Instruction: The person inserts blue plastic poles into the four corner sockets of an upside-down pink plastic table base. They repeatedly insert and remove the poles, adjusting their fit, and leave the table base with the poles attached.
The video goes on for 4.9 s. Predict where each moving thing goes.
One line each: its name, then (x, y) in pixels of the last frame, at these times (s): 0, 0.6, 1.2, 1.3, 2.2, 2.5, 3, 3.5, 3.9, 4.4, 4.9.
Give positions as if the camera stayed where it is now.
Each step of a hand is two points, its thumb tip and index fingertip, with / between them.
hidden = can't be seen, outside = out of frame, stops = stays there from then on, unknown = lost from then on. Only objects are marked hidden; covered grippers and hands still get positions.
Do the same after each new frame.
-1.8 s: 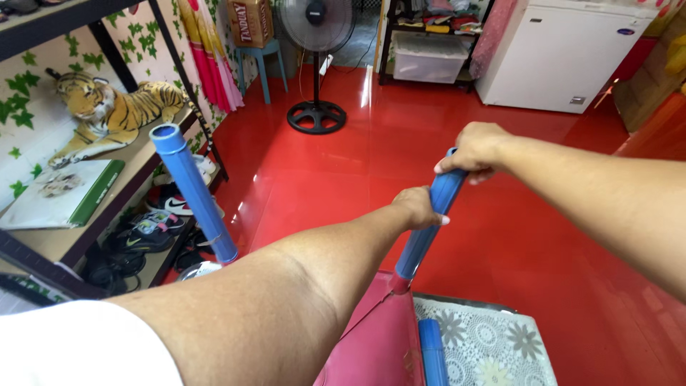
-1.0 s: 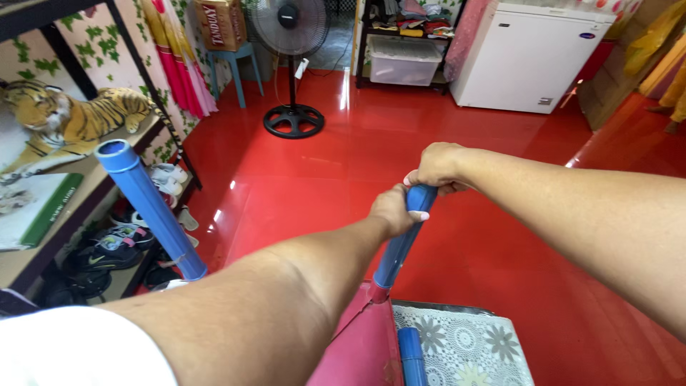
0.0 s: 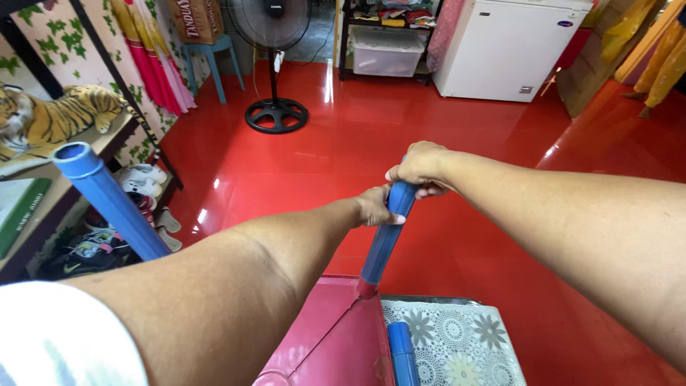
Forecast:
left hand: (401, 222)/(397, 197) (406, 223)/(394, 199) (406, 226)/(396, 206) (400, 227)/(396, 208) (403, 225)/(393, 204) (397, 237)/(387, 212) (390, 245)/(378, 222) (394, 243)/(387, 219) (390, 242)/(384, 220) (387, 245)/(386, 221) (392, 240)/(379, 221)
right hand: (386, 178)/(411, 188) (392, 183)/(410, 172) (392, 167)/(403, 158) (390, 169)/(400, 160) (379, 150)/(413, 153) (387, 167)/(405, 152) (372, 165)/(409, 150) (385, 182)/(395, 164) (375, 170)/(413, 161) (384, 186)/(393, 165) (374, 170)/(410, 154)

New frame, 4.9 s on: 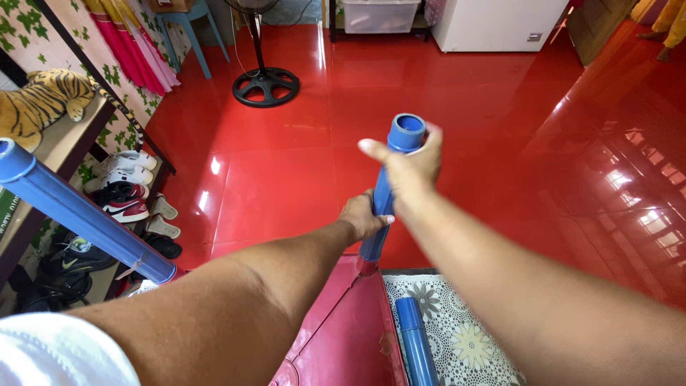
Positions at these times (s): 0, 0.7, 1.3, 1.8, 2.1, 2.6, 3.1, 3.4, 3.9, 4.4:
left hand: (392, 220)/(378, 200) (393, 217)/(382, 195) (394, 210)/(381, 191) (392, 215)/(380, 190) (390, 214)/(378, 193) (390, 212)/(377, 191) (388, 210)/(372, 188) (391, 209)/(376, 186) (393, 208)/(373, 190) (389, 204)/(374, 190)
right hand: (367, 147)/(406, 125) (371, 163)/(384, 136) (374, 163)/(383, 133) (370, 160)/(383, 140) (365, 156)/(385, 137) (368, 163)/(375, 143) (361, 156)/(394, 134) (371, 165)/(374, 140) (366, 160)/(383, 150) (366, 163)/(388, 142)

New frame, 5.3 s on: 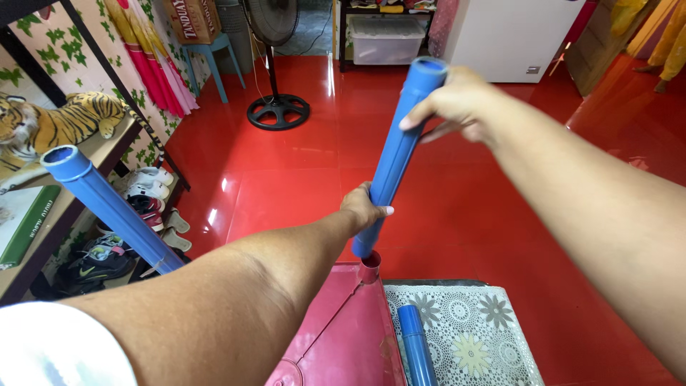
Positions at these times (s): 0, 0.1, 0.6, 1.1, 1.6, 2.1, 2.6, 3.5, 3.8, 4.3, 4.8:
blue plastic pole: (393, 166) (406, 154) (478, 225) (517, 340) outside outside outside stops
left hand: (391, 211)/(376, 186) (392, 206)/(381, 178) (415, 197)/(437, 174) (476, 254)/(514, 251) (430, 346)/(461, 331) (435, 371)/(461, 346) outside/(424, 335) outside outside outside outside
right hand: (407, 125)/(407, 99) (431, 111)/(432, 88) (545, 292)/(557, 253) outside outside outside outside outside outside outside outside

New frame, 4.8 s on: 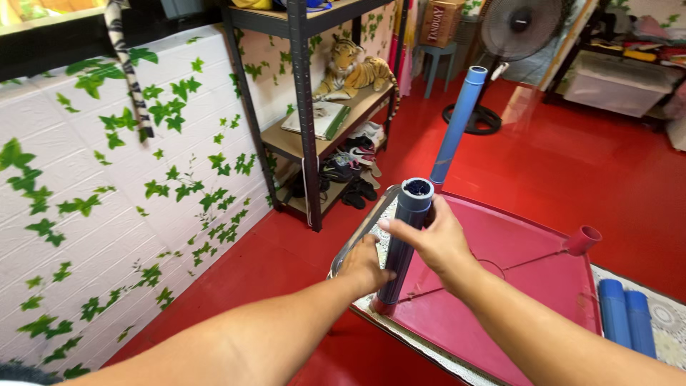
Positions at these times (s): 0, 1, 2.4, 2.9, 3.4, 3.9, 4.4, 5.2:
blue plastic pole: (400, 249) (406, 252) (405, 248) (412, 249) (404, 246) (412, 251) (412, 258) (397, 244)
left hand: (394, 274)/(378, 238) (415, 286)/(411, 256) (404, 280)/(420, 254) (410, 278)/(424, 253) (416, 274)/(423, 250) (415, 268)/(425, 252) (407, 286)/(425, 261) (414, 278)/(420, 253)
right hand: (386, 225)/(404, 200) (404, 218)/(438, 210) (401, 216)/(409, 200) (409, 196)/(426, 188) (401, 206)/(415, 191) (457, 210)/(390, 230) (449, 228)/(412, 265) (391, 218)/(398, 199)

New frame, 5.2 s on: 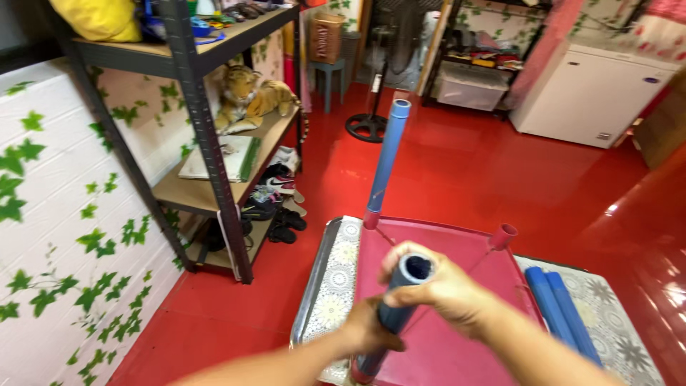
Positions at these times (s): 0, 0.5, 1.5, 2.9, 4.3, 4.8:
blue plastic pole: (390, 318) (408, 321) (419, 333) (424, 364) (416, 373) (416, 371)
left hand: (408, 344)/(403, 309) (417, 345)/(412, 302) (412, 338)/(412, 305) (426, 350)/(421, 314) (438, 341)/(424, 301) (412, 345)/(415, 311)
right hand: (393, 304)/(390, 274) (413, 293)/(419, 261) (413, 300)/(409, 270) (425, 321)/(417, 290) (438, 312)/(433, 275) (469, 276)/(425, 278)

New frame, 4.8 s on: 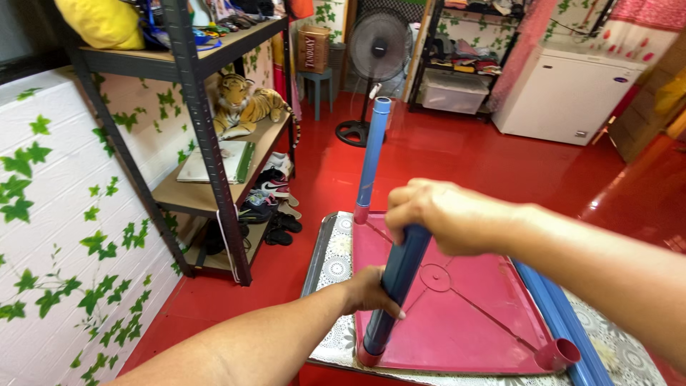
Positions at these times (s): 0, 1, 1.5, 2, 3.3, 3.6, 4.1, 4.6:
blue plastic pole: (393, 289) (528, 232) (608, 296) (616, 336) (670, 295) (670, 295) hidden hidden
left hand: (403, 318)/(404, 289) (477, 234)/(502, 232) (544, 286)/(577, 263) (540, 314)/(559, 291) (510, 280)/(507, 233) (471, 266)/(465, 216) (408, 238)/(402, 195) (377, 186)/(360, 162)
right hand: (444, 237)/(406, 241) (515, 332)/(532, 314) outside/(616, 370) outside (561, 278)/(565, 239) (525, 255)/(523, 213) (453, 218)/(449, 178) (369, 110)/(383, 106)

